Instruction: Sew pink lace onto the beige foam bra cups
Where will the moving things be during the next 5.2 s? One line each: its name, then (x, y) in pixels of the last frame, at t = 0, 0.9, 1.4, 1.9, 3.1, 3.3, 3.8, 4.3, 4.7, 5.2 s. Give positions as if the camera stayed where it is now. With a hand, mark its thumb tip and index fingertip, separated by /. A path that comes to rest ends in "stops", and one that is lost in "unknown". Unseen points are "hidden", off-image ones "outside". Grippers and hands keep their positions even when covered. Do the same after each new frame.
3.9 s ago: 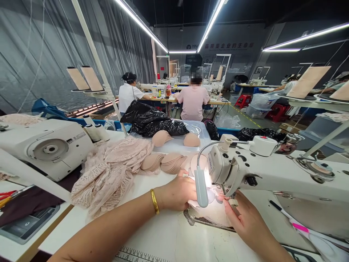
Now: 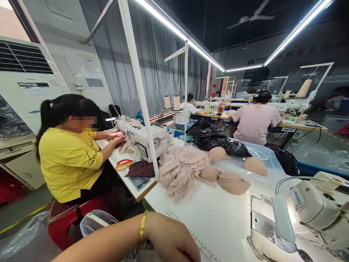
pink lace piece: hidden (200, 174) (230, 230) (245, 230) outside outside (251, 260) outside outside (240, 207)
beige foam bra cup: hidden hidden hidden hidden hidden hidden (214, 171) (251, 234) outside (252, 226)
black thread snips: hidden hidden (261, 257) outside stops
left hand: outside (217, 163)/(215, 157) outside/(271, 229) (217, 188)/(222, 188) (278, 256)/(245, 236) (253, 226)/(238, 218) (216, 166)/(215, 167) (249, 221)/(247, 222) outside/(261, 249) (249, 243)/(243, 237)

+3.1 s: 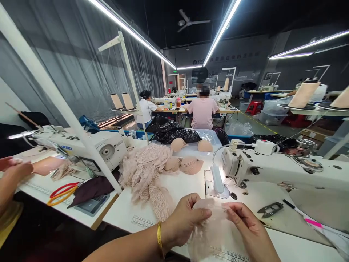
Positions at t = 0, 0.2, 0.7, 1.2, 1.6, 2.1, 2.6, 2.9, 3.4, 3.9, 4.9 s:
pink lace piece: (208, 229) (205, 229) (205, 226) (202, 232) (205, 245) (195, 187) (197, 184) (196, 185) (196, 185) (204, 182) (209, 187)
beige foam bra cup: hidden hidden (175, 164) (203, 205) (195, 235) (204, 198) (213, 199) (215, 201) (217, 201) (217, 196) (215, 192)
left hand: (215, 214)/(198, 210) (203, 198)/(195, 197) (176, 159)/(176, 160) (201, 195)/(201, 197) (208, 237)/(208, 213) (204, 213)/(199, 210) (209, 201)/(206, 204) (212, 202)/(211, 205) (213, 201)/(212, 205) (217, 192)/(217, 196) (208, 189)/(211, 190)
right hand: (229, 206)/(226, 211) (224, 201)/(221, 209) (220, 198)/(218, 206) (221, 203)/(216, 204) (217, 215)/(212, 218) (221, 202)/(210, 204) (232, 204)/(220, 204) (233, 204)/(221, 207) (234, 206)/(222, 208) (233, 199)/(223, 198) (227, 197)/(221, 194)

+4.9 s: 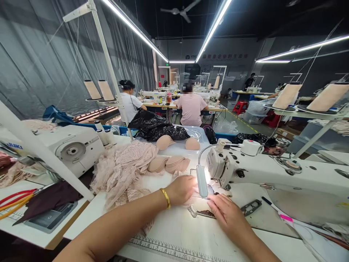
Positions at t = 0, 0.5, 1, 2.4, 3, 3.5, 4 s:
pink lace piece: (194, 191) (184, 219) (193, 230) (199, 247) (203, 240) (208, 239) (205, 227)
beige foam bra cup: (200, 195) (196, 216) (199, 247) (204, 256) (206, 245) (210, 244) (211, 234)
left hand: (192, 192)/(195, 192) (166, 218)/(167, 221) (186, 227)/(191, 214) (205, 260)/(212, 231) (193, 223)/(197, 211) (206, 222)/(208, 216) (209, 247)/(216, 233)
right hand: (211, 201)/(205, 197) (204, 213)/(206, 198) (211, 243)/(215, 216) (221, 228)/(215, 213) (216, 235)/(218, 212) (216, 237)/(221, 213) (219, 236)/(219, 212)

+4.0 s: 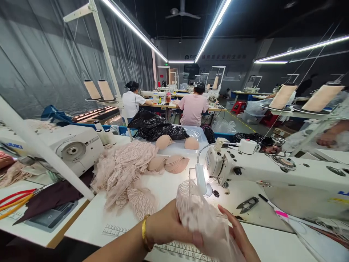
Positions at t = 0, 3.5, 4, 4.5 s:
pink lace piece: (204, 222) (208, 192) stops
beige foam bra cup: (210, 229) (208, 193) stops
left hand: (208, 240)/(214, 227) (201, 203)/(199, 198) (191, 206)/(197, 202) (192, 195)/(196, 200)
right hand: (218, 231)/(218, 209) (221, 195)/(214, 192) (218, 200)/(208, 198) (220, 199)/(207, 192)

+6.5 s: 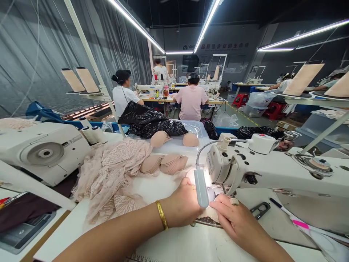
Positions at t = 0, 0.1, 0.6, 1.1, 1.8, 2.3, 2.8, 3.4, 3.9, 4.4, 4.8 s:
pink lace piece: (197, 183) (195, 179) (196, 173) stops
beige foam bra cup: (197, 183) (195, 179) (196, 173) stops
pink lace piece: (128, 203) (128, 203) (128, 203) (146, 238) (156, 259) outside (163, 247) (165, 259) (168, 225) (171, 198) (178, 186)
beige foam bra cup: hidden hidden hidden hidden hidden hidden (171, 168) (165, 225) (176, 250) (181, 216) (196, 208)
right hand: (222, 210)/(214, 215) (220, 208)/(210, 209) (218, 210)/(210, 207) (204, 241)/(194, 238) (173, 251)/(168, 230) outside (187, 216)/(189, 226) (195, 208)/(189, 217) outside/(173, 251) (193, 235)/(185, 227) (216, 215)/(199, 213)

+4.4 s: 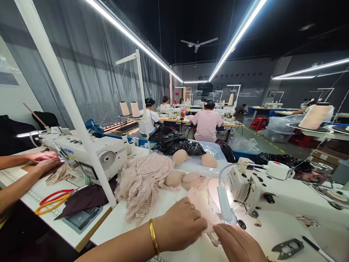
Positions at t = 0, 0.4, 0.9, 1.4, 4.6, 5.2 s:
pink lace piece: (200, 205) (202, 199) (202, 198) (203, 197) (211, 260) outside
beige foam bra cup: (208, 224) (220, 224) (217, 215) (218, 215) outside outside
left hand: (201, 232)/(199, 232) (215, 229)/(213, 234) (215, 228)/(217, 232) (221, 226)/(219, 231) (205, 239)/(208, 241) (213, 236)/(220, 241)
right hand: (220, 243)/(213, 233) (241, 234)/(223, 229) (241, 235)/(229, 234) (242, 233)/(234, 236) unknown

